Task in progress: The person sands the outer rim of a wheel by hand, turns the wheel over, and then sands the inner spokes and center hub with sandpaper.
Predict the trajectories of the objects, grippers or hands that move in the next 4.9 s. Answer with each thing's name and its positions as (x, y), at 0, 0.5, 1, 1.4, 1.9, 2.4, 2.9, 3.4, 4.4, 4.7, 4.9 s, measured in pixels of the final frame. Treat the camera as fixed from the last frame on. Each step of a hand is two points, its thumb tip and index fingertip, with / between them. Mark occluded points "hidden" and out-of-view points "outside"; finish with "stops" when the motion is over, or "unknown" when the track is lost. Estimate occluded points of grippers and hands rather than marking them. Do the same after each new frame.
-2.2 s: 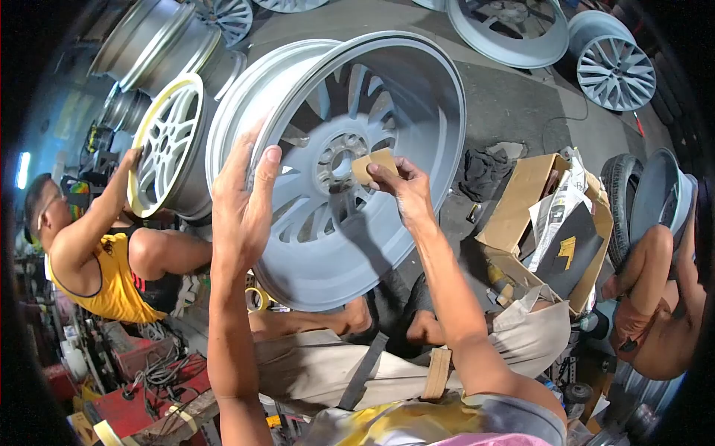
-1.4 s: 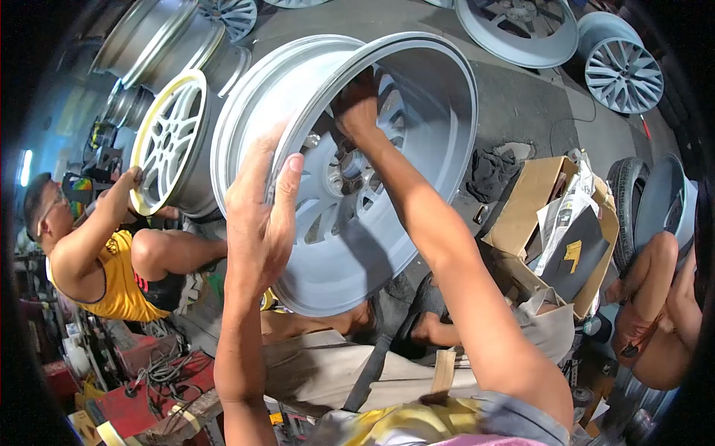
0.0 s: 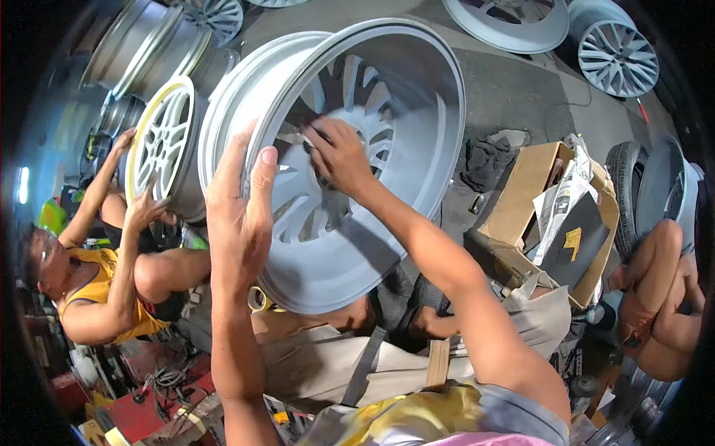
grey primed alloy wheel: (333, 163) (336, 163) (336, 165) (346, 163) (352, 150) (349, 149) (347, 153) (351, 161) (337, 173) (362, 207) (386, 194)
small piece of sandpaper: (308, 138) (305, 157) (305, 161) (315, 150) (386, 115) (377, 119) (373, 127) (379, 145) (409, 234) (424, 262) (438, 269)
left hand: (265, 152)/(256, 121) (263, 152)/(255, 128) (268, 150)/(255, 126) (270, 150)/(253, 124) (277, 147)/(265, 122) (281, 151)/(270, 120) (288, 153)/(277, 122) (288, 149)/(278, 121) (333, 146)/(317, 101) (498, 169)/(485, 122) (521, 131)/(505, 84)
right hand: (316, 152)/(312, 132) (315, 174)/(301, 155) (326, 178)/(305, 165) (331, 171)/(321, 162) (383, 118)/(381, 124) (374, 122)/(374, 127) (372, 130)/(366, 131) (371, 152)/(371, 153) (410, 249)/(405, 238) (423, 282)/(423, 258) (433, 284)/(443, 264)

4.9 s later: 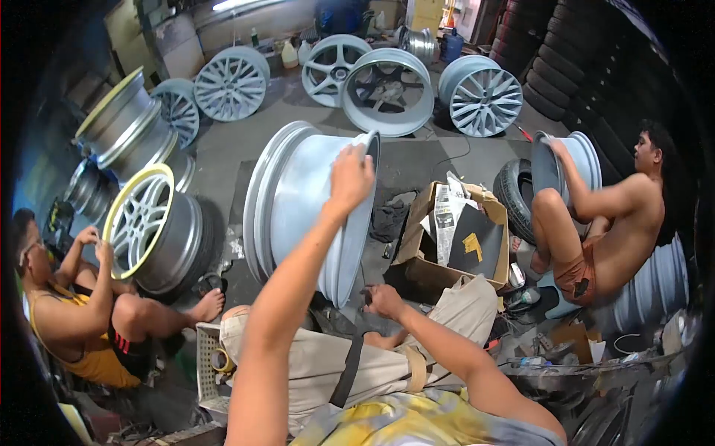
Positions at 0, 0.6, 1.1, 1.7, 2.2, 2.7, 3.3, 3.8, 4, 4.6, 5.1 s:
grey primed alloy wheel: (311, 210) (319, 198) (320, 202) (312, 249) (316, 257) (307, 246) (296, 213) (287, 202) (292, 203) stops
small piece of sandpaper: (366, 293) hidden hidden hidden hidden (329, 284) (321, 213) (271, 209) (275, 209) (309, 222) (301, 191)
left hand: (367, 159)/(357, 143) (258, 233)/(256, 247) (268, 239)/(268, 251) (235, 217)/(239, 223) (281, 210)/(261, 199) (356, 209)/(344, 184) (276, 174)/(267, 156) (266, 194)/(266, 167) (273, 194)/(273, 165) (269, 196)/(270, 167) (275, 203)/(277, 172)
right hand: (366, 306)/(369, 289) (335, 291)/(345, 285) (341, 291)/(351, 283) (332, 305)/(340, 295) (327, 304)/(342, 296) (314, 298)/(327, 299) (320, 218)/(322, 203) (279, 227)/(271, 211) (286, 225)/(272, 218) (308, 221)/(306, 217) (300, 198)/(301, 190)

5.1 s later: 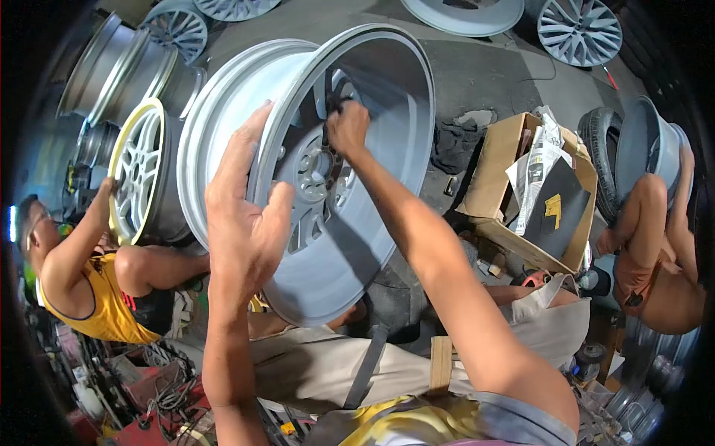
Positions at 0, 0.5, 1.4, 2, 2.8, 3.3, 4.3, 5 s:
grey primed alloy wheel: (309, 169) (305, 164) (332, 160) (327, 159) (327, 164) (325, 166) (332, 166) (326, 175)
small piece of sandpaper: (337, 106) (344, 104) (324, 114) (274, 110) (298, 150) (294, 161) hidden (288, 194)
left hand: (270, 186)/(270, 114) (281, 192)/(281, 114) (287, 182)/(291, 107) (269, 124)/(262, 102) (240, 106)/(260, 93) (250, 102)/(265, 89) (274, 111)/(271, 88) (275, 116)/(268, 93)
right hand: (335, 116)/(337, 104) (342, 113)/(347, 110) (322, 130)/(319, 116) (269, 134)/(264, 124) (312, 164)/(298, 153) (313, 179)/(300, 172) (257, 233)/(250, 221) (284, 212)/(282, 200)

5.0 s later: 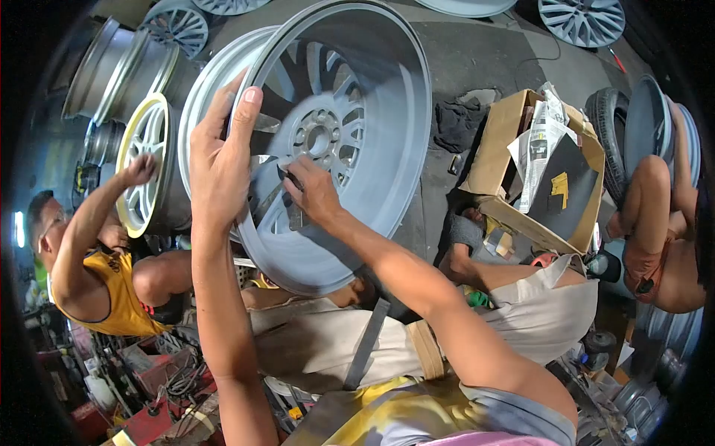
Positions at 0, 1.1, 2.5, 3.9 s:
small piece of sandpaper: (286, 173) (308, 178) (309, 180) (328, 197)
right hand: (282, 190)/(280, 179) (306, 191)/(306, 181) (310, 193)/(314, 184) (333, 192)/(329, 195)

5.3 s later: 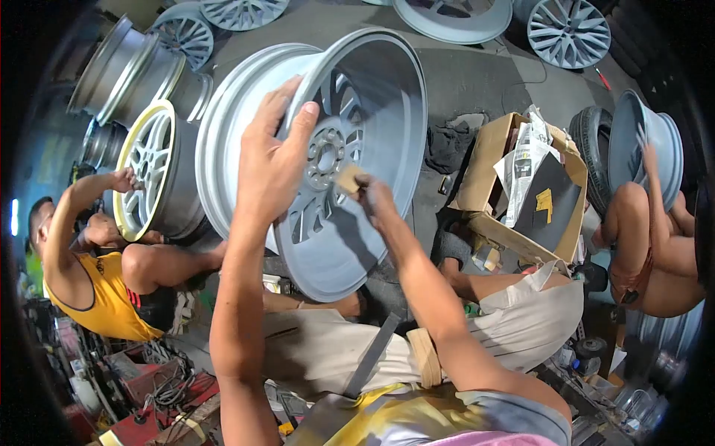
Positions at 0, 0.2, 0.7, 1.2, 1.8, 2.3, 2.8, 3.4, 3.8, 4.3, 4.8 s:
grey primed alloy wheel: (314, 162) (326, 168) (382, 149) (366, 137) (355, 180) (344, 187) (327, 159) (300, 143) (288, 146) (278, 142) (281, 148)
small piece of sandpaper: (350, 180) (386, 187) (411, 171) hidden hidden hidden (293, 235) (304, 227) (331, 205) (359, 183) (313, 223)
left hand: (311, 109)/(303, 87) (351, 110)/(336, 75) (456, 88)/(449, 54) (435, 205)/(427, 138) (458, 183)/(430, 118) (371, 152)/(374, 104) (298, 132)/(305, 77) (269, 162)/(269, 106) (266, 167)/(267, 105) (261, 177)/(262, 108) (253, 162)/(255, 101)
right hand: (357, 175)/(348, 175) (389, 184)/(382, 180) (408, 168)/(408, 165) (385, 178)/(372, 176) (369, 210)/(350, 210) (313, 237)/(310, 233) (301, 239)/(294, 233) (307, 235)/(302, 233) (313, 231)/(306, 229) (362, 193)/(363, 193) (316, 230)/(313, 228)

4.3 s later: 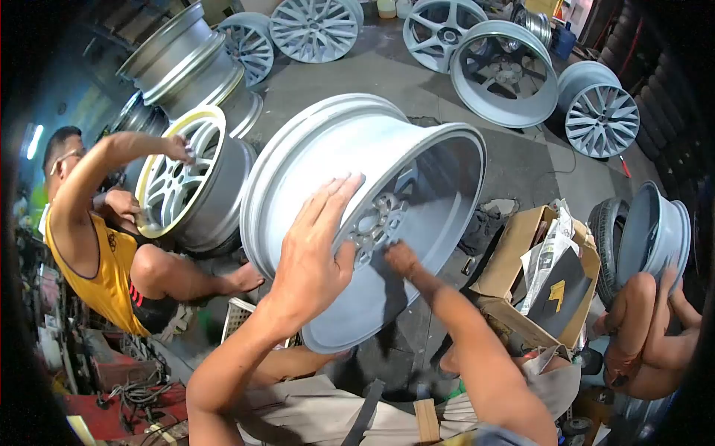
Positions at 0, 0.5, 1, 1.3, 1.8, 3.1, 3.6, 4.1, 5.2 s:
grey primed alloy wheel: (362, 214) (361, 220) (357, 225) (362, 227) (373, 230) (383, 232) (380, 231) (381, 232) (385, 236)
small piece of sandpaper: (389, 250) (339, 280) (341, 279) (342, 279) (333, 289) (336, 280) (354, 268) (324, 285) (345, 286)
left hand: (333, 242)/(356, 176) (327, 224)/(346, 164) (331, 230)/(349, 170) (328, 229)/(348, 171) (338, 240)/(362, 182) (338, 239)/(357, 181) (340, 237)/(357, 177) (335, 240)/(360, 185) (339, 241)/(354, 183)
right hand: (390, 260)/(390, 259) (341, 288)/(338, 284) (299, 282)/(294, 270) (348, 287)/(347, 279) (332, 292)/(334, 286) (339, 288)/(335, 283) (355, 279)/(350, 274) (320, 286)/(316, 283) (346, 293)/(342, 287)

